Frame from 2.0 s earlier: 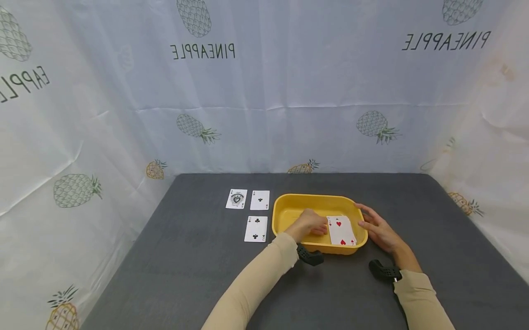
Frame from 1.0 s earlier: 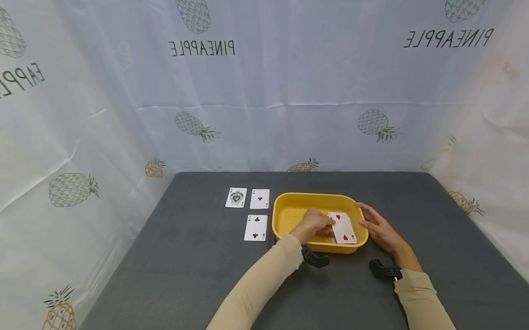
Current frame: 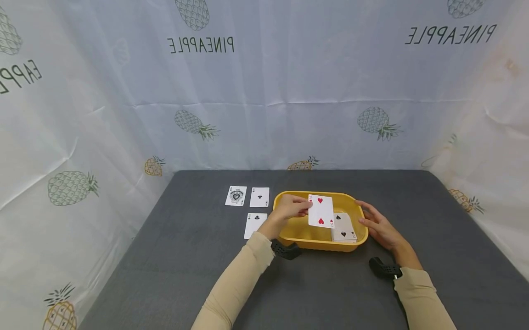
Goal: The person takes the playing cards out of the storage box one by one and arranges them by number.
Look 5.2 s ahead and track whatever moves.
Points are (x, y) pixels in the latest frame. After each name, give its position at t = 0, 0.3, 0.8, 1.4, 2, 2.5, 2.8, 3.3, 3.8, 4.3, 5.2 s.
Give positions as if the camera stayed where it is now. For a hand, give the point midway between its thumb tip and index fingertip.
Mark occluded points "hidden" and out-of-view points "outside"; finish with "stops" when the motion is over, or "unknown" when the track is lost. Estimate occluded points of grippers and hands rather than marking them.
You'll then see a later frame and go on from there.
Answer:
two of hearts playing card: (321, 211) (302, 209) (276, 207) (246, 214) (232, 221) stops
left hand: (314, 206) (295, 204) (267, 203) (237, 210) (224, 218) (220, 219) (219, 220) (219, 213) (255, 203) (288, 204) (324, 219)

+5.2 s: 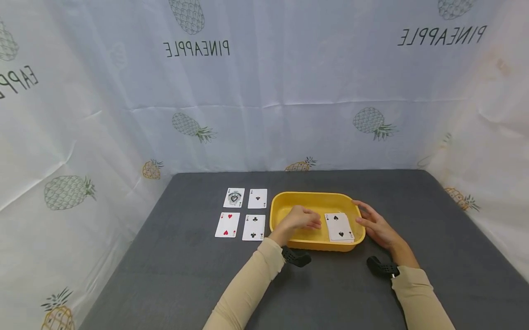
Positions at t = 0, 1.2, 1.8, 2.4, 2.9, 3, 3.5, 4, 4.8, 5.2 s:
two of spades playing card: (339, 226) (340, 224) (338, 225) (338, 220) (334, 212) (332, 211) (322, 205) (310, 203) (277, 203) (259, 203)
left hand: (322, 220) (336, 230) (333, 230) (332, 224) (326, 214) (324, 212) (312, 207) (300, 205) (267, 203) (248, 205)

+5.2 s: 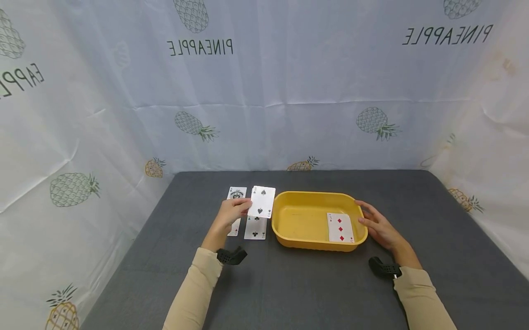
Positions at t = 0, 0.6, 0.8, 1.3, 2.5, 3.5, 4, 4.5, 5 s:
two of spades playing card: (261, 202) (233, 208) (223, 210) (206, 219) (201, 222) stops
left hand: (250, 204) (220, 211) (210, 214) (192, 222) (185, 223) (232, 210) (263, 208) (297, 212) (317, 218)

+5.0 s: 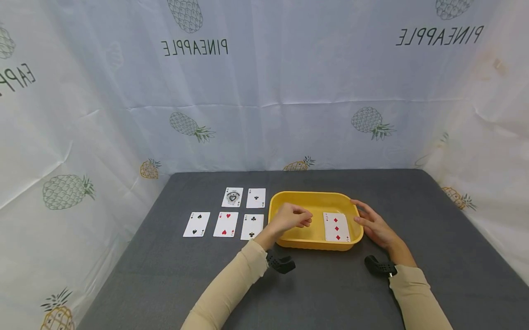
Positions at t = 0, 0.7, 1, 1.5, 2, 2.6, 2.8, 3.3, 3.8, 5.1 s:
three of diamonds playing card: (336, 228) (336, 228) (336, 228) (340, 228) (340, 226) (338, 222) (338, 218) (329, 210) (304, 204) (250, 233)
left hand: (313, 218) (324, 225) (325, 225) (333, 229) (335, 230) (333, 223) (331, 220) (321, 211) (294, 205) (239, 238)

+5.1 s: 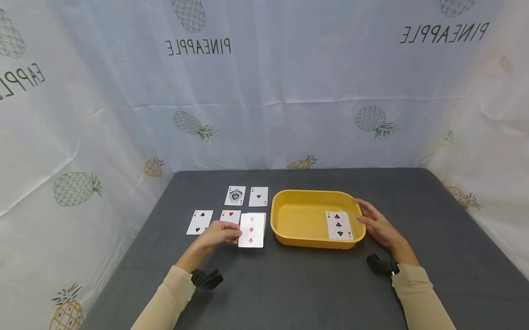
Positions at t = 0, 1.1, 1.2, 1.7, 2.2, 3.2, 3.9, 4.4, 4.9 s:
three of diamonds playing card: (252, 230) (251, 260) stops
left hand: (241, 235) (241, 265) (240, 266) (239, 265) (246, 247) (297, 219) (326, 220) (328, 224) (332, 222)

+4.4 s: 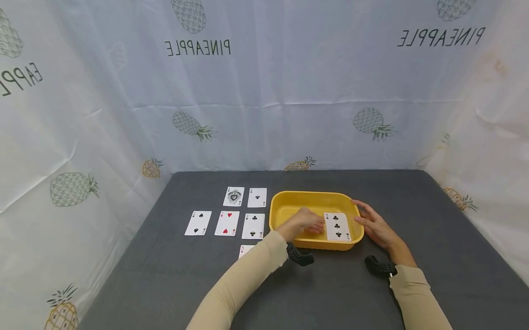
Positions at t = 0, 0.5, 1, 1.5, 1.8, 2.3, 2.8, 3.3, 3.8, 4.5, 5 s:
three of clubs playing card: (337, 226) (339, 226) (340, 224) (340, 223) (338, 220) (330, 214) (316, 210) (299, 207) (275, 212) (248, 223) (232, 240)
left hand: (327, 225) (331, 223) (337, 225) (335, 222) (333, 217) (324, 211) (308, 207) (290, 204) (264, 208) (237, 222) (222, 240)

